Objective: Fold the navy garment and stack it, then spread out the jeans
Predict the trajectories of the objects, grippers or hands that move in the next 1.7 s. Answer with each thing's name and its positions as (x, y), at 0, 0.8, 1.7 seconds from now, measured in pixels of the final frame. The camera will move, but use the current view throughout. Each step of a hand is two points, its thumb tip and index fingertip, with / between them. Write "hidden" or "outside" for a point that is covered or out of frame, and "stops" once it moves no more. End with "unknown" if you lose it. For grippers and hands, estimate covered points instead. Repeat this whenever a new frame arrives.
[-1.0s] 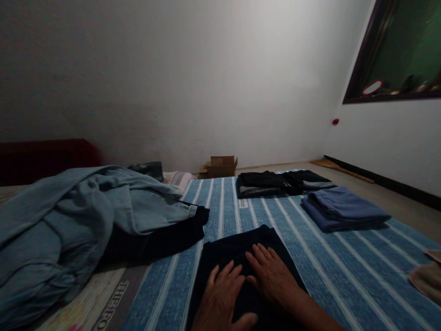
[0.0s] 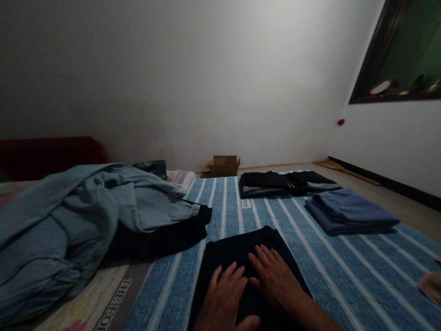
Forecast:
left hand: (251, 323)/(252, 283) (253, 321)/(251, 283) (248, 311)/(250, 284)

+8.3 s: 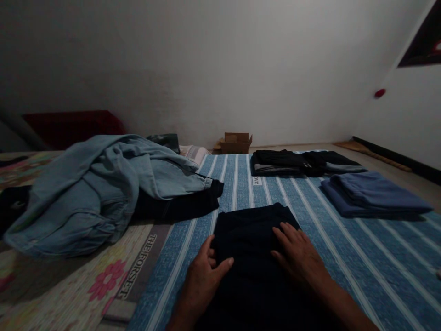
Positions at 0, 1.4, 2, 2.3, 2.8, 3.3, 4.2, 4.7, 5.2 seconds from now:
folded navy garment: (256, 261) (256, 261) (256, 261) (256, 261) (256, 261) (256, 261) (261, 252) (263, 230) (336, 169)
left hand: (229, 256)/(213, 237) (258, 272)/(255, 241) (260, 272)/(255, 242) (260, 271)/(255, 243) (262, 279)/(255, 241) (264, 279)/(256, 242) (229, 252)/(223, 252) unknown
right hand: (277, 250)/(273, 230) (295, 238)/(299, 225) (296, 240)/(298, 226) (296, 239)/(298, 226) (294, 236)/(296, 230) (294, 237)/(295, 235) (308, 283)/(303, 261) (310, 272)/(308, 246) (375, 172)/(366, 167)

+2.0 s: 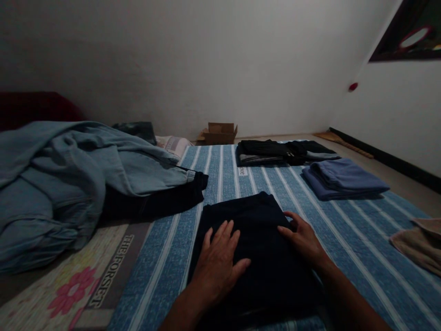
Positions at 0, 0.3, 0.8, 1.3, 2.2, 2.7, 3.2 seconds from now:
folded navy garment: (251, 248) (251, 248) (251, 248) (251, 248) (247, 242) (248, 221) (314, 158)
left hand: (245, 261)/(241, 233) (246, 260)/(241, 234) (248, 268)/(241, 233) (250, 268)/(241, 234) (213, 246)/(208, 247) unknown
right hand: (279, 227)/(281, 214) (280, 226)/(281, 213) (277, 223)/(279, 217) (278, 224)/(278, 222) (290, 265)/(286, 246) (292, 255)/(290, 231) (347, 160)/(340, 156)

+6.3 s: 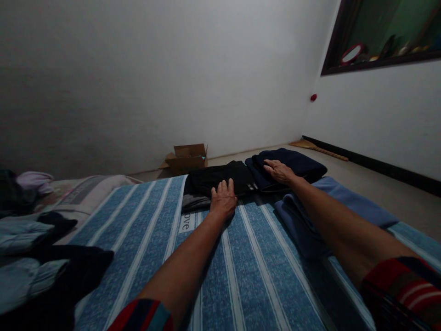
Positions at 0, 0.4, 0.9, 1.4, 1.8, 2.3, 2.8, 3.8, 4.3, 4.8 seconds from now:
light blue jeans: (24, 262) (24, 262) (24, 262) (24, 262) (24, 262) (24, 262) outside outside outside outside
left hand: (235, 197)/(231, 181) (235, 202)/(232, 184) (217, 249)/(217, 227) outside outside outside unknown

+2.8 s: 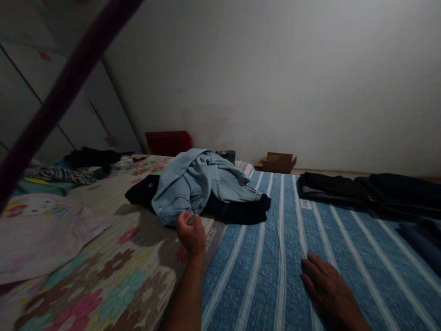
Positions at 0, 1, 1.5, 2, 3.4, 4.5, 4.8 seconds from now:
light blue jeans: (200, 182) (218, 191) (230, 196) (242, 210) (274, 230) stops
right hand: (304, 277)/(301, 263) (306, 269)/(299, 257) (307, 271)/(299, 258) (289, 283)/(284, 260) (376, 258)/(367, 254) (361, 262)/(357, 257) (361, 261)/(357, 257)

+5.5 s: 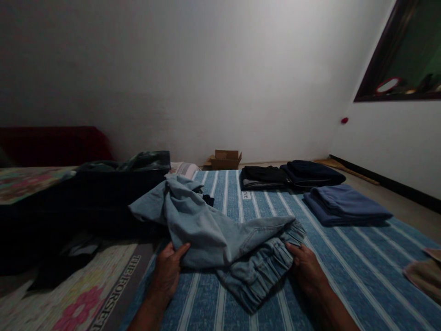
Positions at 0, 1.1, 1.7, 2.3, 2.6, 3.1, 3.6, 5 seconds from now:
light blue jeans: (219, 237) (217, 243) (216, 243) (223, 239) (222, 240) (226, 222) (224, 224) (241, 228)
left hand: (191, 243)/(188, 236) (198, 249)/(199, 242) (196, 247)/(197, 239) (179, 239)/(181, 233) (170, 232)/(176, 226) (175, 228)/(183, 218) (175, 230)/(179, 218) (198, 247)/(196, 236)
right hand: (284, 242)/(282, 239) (282, 246)/(282, 243) (272, 247)/(273, 233) (302, 219)/(305, 206) (305, 227)/(300, 215) (306, 230)/(307, 221) (304, 212)/(305, 202) (304, 194)/(305, 189)

